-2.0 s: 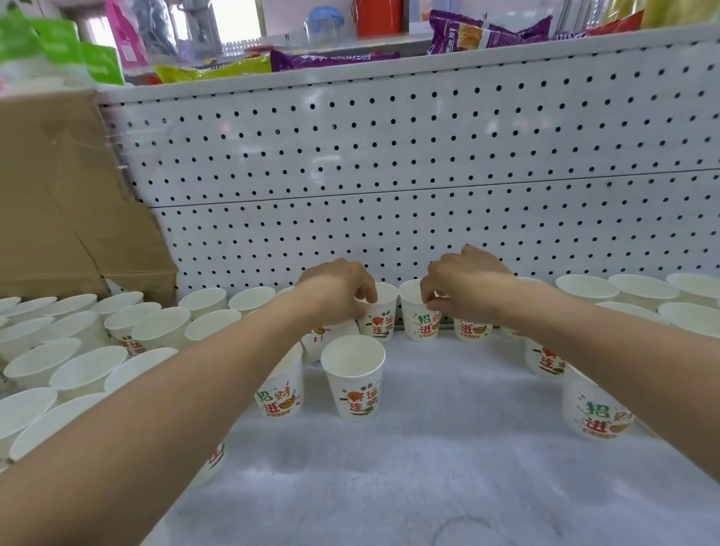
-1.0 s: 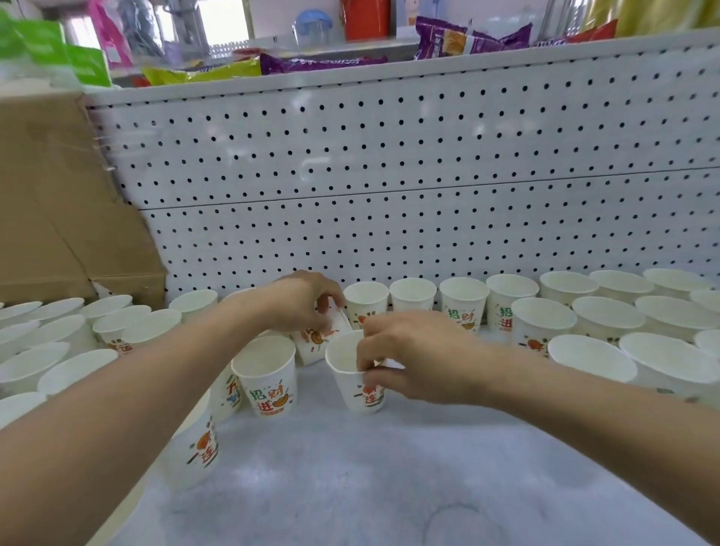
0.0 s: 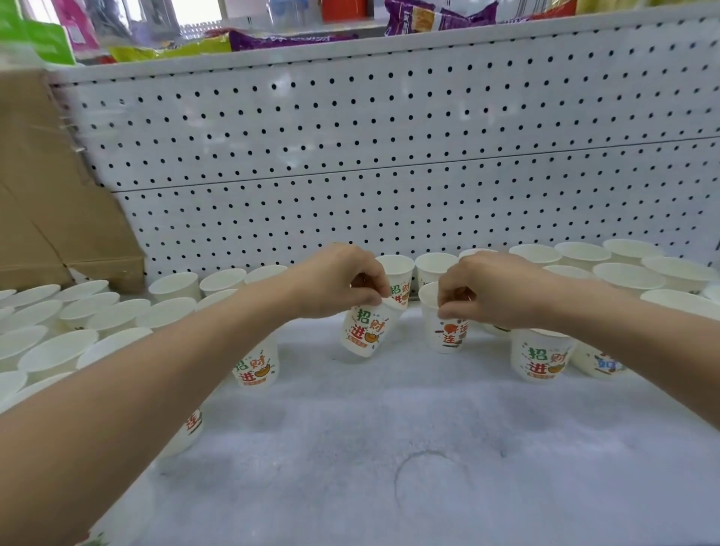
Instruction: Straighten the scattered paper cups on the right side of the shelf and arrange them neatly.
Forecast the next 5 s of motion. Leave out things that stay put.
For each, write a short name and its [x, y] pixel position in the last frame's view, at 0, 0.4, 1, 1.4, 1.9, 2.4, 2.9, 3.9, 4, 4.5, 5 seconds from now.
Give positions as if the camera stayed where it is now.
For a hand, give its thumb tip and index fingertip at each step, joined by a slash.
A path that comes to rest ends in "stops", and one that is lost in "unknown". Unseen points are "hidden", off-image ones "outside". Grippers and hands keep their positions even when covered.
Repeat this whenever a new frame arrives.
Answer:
white printed paper cup: [444, 319] [450, 313] [453, 297] stops
white printed paper cup: [369, 324] [402, 312] [394, 304] stops
white printed paper cup: [257, 362] [257, 362] [257, 362] [250, 350] [343, 347] [469, 362] [473, 349] [474, 340] stops
white printed paper cup: hidden hidden hidden [203, 368] [238, 362] [403, 370] [414, 360] stops
white printed paper cup: [183, 430] [183, 430] [183, 430] [183, 430] [183, 430] [183, 430] [183, 430] [183, 430] [154, 424] [545, 465] [717, 435]
white printed paper cup: [122, 514] [122, 514] [122, 514] [122, 514] [122, 514] [122, 514] [122, 514] [57, 515] [51, 516] [436, 487] [614, 434]
left hand: [376, 297]/[385, 297] [398, 306]/[401, 302] [369, 285]/[374, 270] [215, 350]/[202, 343] [234, 338]/[235, 346] [404, 365]/[408, 369] [394, 354]/[402, 356] [89, 539]/[83, 499] [83, 527]/[65, 531] [432, 469]/[435, 461] [596, 418]/[606, 415]
right hand: [439, 312]/[446, 313] [456, 304]/[452, 304] [429, 300]/[422, 284] [258, 340]/[242, 320] [351, 336]/[350, 338] [484, 357]/[479, 361] [497, 342]/[483, 340] [191, 412]/[173, 375] [190, 417]/[191, 400] [575, 456]/[568, 454] [718, 420]/[707, 419]

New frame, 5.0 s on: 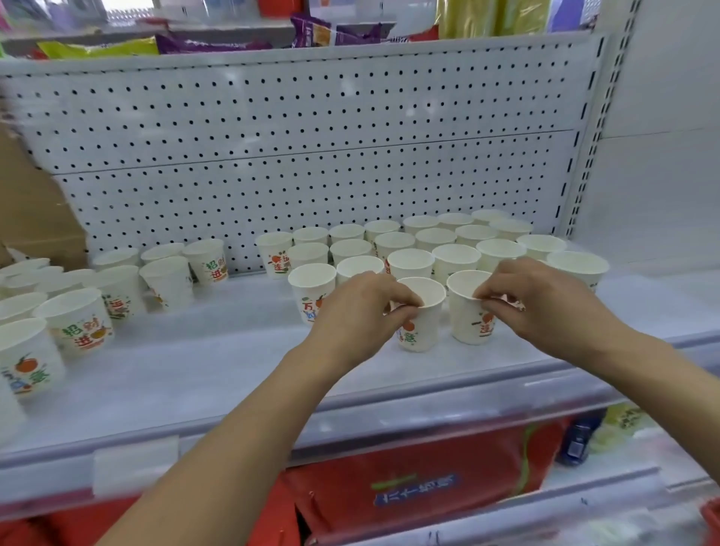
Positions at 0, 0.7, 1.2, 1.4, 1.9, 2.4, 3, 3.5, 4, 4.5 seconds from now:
white printed paper cup: [472, 306] [477, 301] [478, 303] [476, 301] [458, 310] hidden hidden hidden hidden hidden
white printed paper cup: outside outside outside outside outside outside [219, 298] [242, 271] [238, 270] [229, 269]
white printed paper cup: outside outside outside outside outside outside [108, 316] [186, 282] [206, 256] [187, 242]
left hand: [414, 307]/[422, 307] [431, 303]/[428, 297] [443, 294]/[435, 283] [433, 297]/[428, 280] [286, 361]/[279, 321] outside [128, 303]/[147, 295] [213, 274]/[215, 272] [235, 255]/[237, 248] [203, 214]/[206, 220]
right hand: [483, 303]/[478, 303] [488, 296]/[482, 296] [491, 300]/[477, 292] [491, 300]/[477, 294] [308, 354]/[291, 316] outside [228, 287]/[228, 288] [251, 254]/[253, 258] [250, 253]/[253, 257] [248, 258]/[252, 263]

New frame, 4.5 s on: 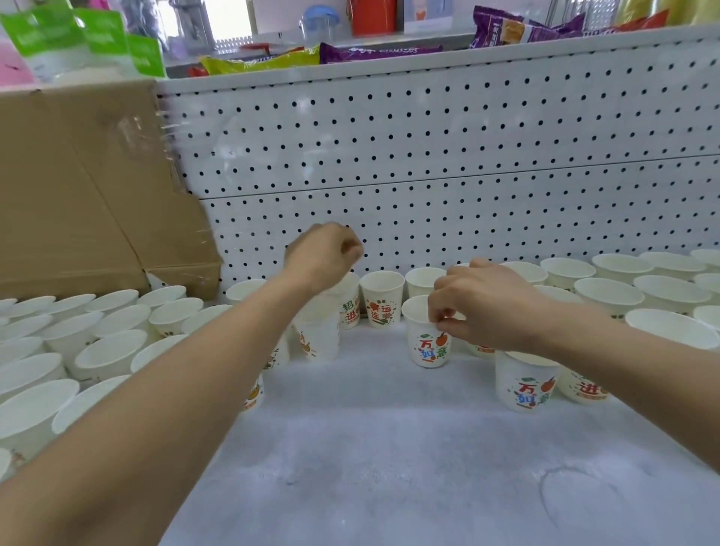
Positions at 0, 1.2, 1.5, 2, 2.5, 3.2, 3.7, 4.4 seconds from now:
white printed paper cup: [428, 331] [423, 300] [426, 299] [407, 350] [407, 350] [407, 350] [424, 333] [421, 336]
white printed paper cup: [347, 302] [342, 299] [332, 294] stops
white printed paper cup: [318, 330] [318, 330] [318, 330] [307, 334] [374, 330] [381, 327] stops
white printed paper cup: [277, 351] [277, 351] [277, 351] [266, 346] [310, 341] [327, 333] [332, 329] [328, 320]
white printed paper cup: [253, 394] [253, 394] [253, 394] [253, 394] [253, 394] [253, 394] [253, 394] [207, 385]
left hand: [360, 247]/[359, 254] [320, 284]/[336, 278] [325, 270]/[333, 262] [273, 333]/[262, 326] [304, 327]/[309, 327] [329, 318]/[326, 314] [317, 323]/[325, 320] [157, 469]/[147, 450]
right hand: [431, 311]/[431, 316] [433, 283]/[432, 287] [436, 283]/[436, 287] [313, 323]/[310, 301] [387, 319]/[382, 324] [425, 260]/[421, 266] [433, 315]/[429, 315] [214, 376]/[208, 372]

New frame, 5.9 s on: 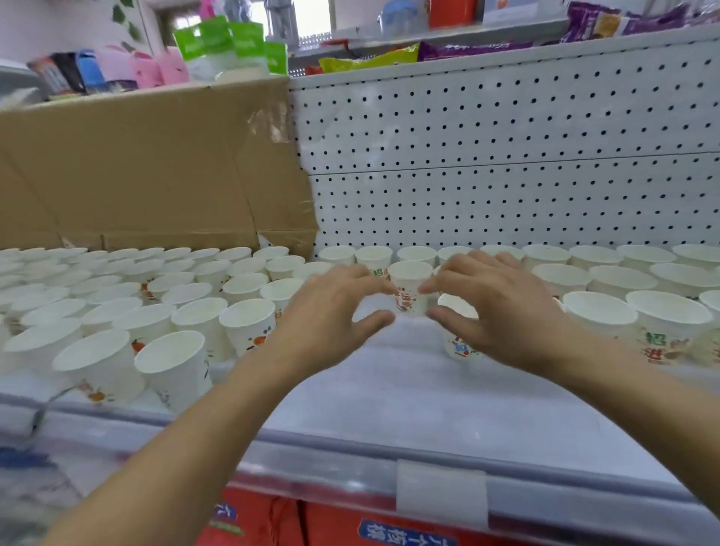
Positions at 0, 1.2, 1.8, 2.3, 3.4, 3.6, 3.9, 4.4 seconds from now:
white printed paper cup: [282, 295] [400, 319] [407, 319] stops
white printed paper cup: [250, 326] [324, 336] [332, 332] stops
white printed paper cup: [313, 271] [313, 271] [313, 271] [313, 271] [321, 281] [349, 283] [358, 284] [341, 273]
white printed paper cup: hidden [280, 273] [280, 273] [280, 273] [279, 275] [300, 284] [320, 283] [311, 273]
white printed paper cup: [374, 259] [374, 259] [374, 259] [372, 265] [362, 254] stops
left hand: [395, 311]/[397, 286] [318, 327]/[321, 329] [344, 251]/[345, 243] [344, 260]/[346, 257] [285, 275]/[286, 274] [309, 283]/[310, 281] [330, 282]/[331, 279] [280, 270]/[266, 270]
right hand: [430, 310]/[424, 296] [405, 310]/[401, 314] [415, 253]/[414, 256] [371, 257]/[373, 258] [328, 276]/[329, 272] [350, 276]/[354, 273] [359, 277]/[362, 275] [313, 282]/[329, 284]

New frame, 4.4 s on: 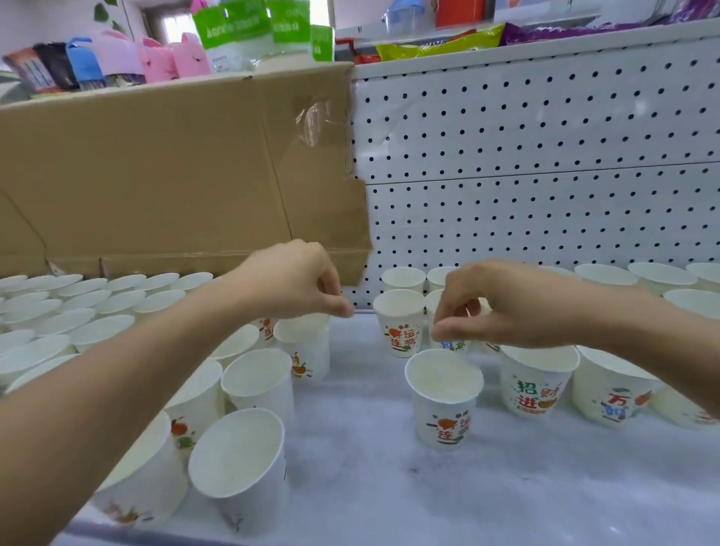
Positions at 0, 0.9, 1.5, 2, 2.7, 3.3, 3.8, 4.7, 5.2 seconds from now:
white printed paper cup: [443, 397] [458, 363] [458, 357] stops
white printed paper cup: [304, 343] [394, 363] stops
white printed paper cup: [240, 467] [240, 467] [240, 467] [260, 479] outside outside outside outside outside
white printed paper cup: [140, 475] [140, 475] [140, 475] [136, 473] [657, 525] outside outside outside outside
left hand: [358, 311]/[335, 310] [406, 372]/[408, 362] [259, 351]/[283, 332] [130, 511]/[145, 486] [693, 524]/[684, 487] outside outside outside outside
right hand: [427, 335]/[437, 333] [448, 365]/[457, 359] [296, 481]/[283, 380] [255, 500]/[269, 501] outside outside outside outside outside

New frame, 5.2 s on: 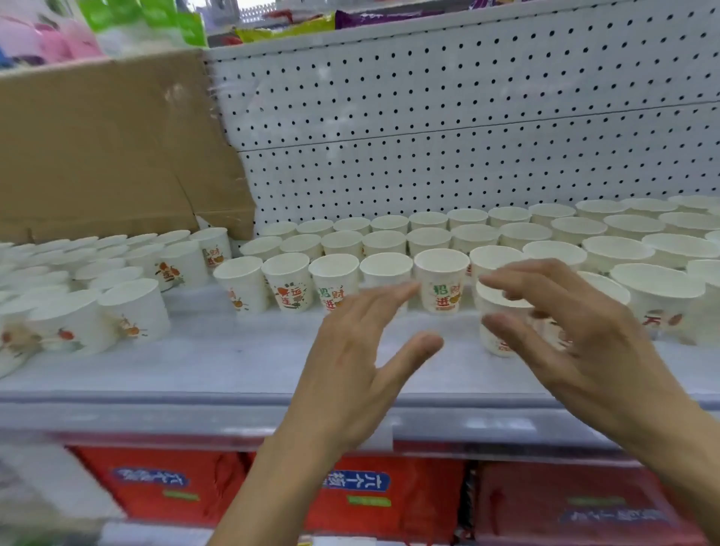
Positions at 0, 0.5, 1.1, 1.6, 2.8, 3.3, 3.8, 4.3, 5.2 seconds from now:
white printed paper cup: [136, 310] [136, 310] [149, 332] [376, 323] [432, 321] [399, 332] hidden hidden hidden
white printed paper cup: [72, 323] [72, 323] [67, 336] [272, 342] [385, 324] [387, 321] [387, 321] [387, 321] hidden
white printed paper cup: [119, 288] [119, 288] [119, 288] [119, 288] [119, 288] [119, 288] [120, 294] [136, 305] [309, 328]
white printed paper cup: [56, 310] [56, 310] [56, 310] [56, 310] [56, 310] [56, 310] [63, 316] [101, 318] [275, 322]
left hand: [439, 338]/[429, 281] [27, 338]/outside [62, 343]/[53, 349] [274, 349]/[248, 343] [404, 325]/[377, 275] [336, 306]/[320, 257] [10, 309]/[16, 285] [38, 308]/[39, 309] [224, 325]/[230, 315]
right hand: [494, 315]/[479, 283] [104, 338]/[123, 272] [98, 327]/[125, 271] [341, 335]/[350, 268] [424, 325]/[414, 265] [324, 279]/[331, 240] [113, 284]/[99, 270] [110, 300]/[114, 302] [290, 337]/[295, 331]

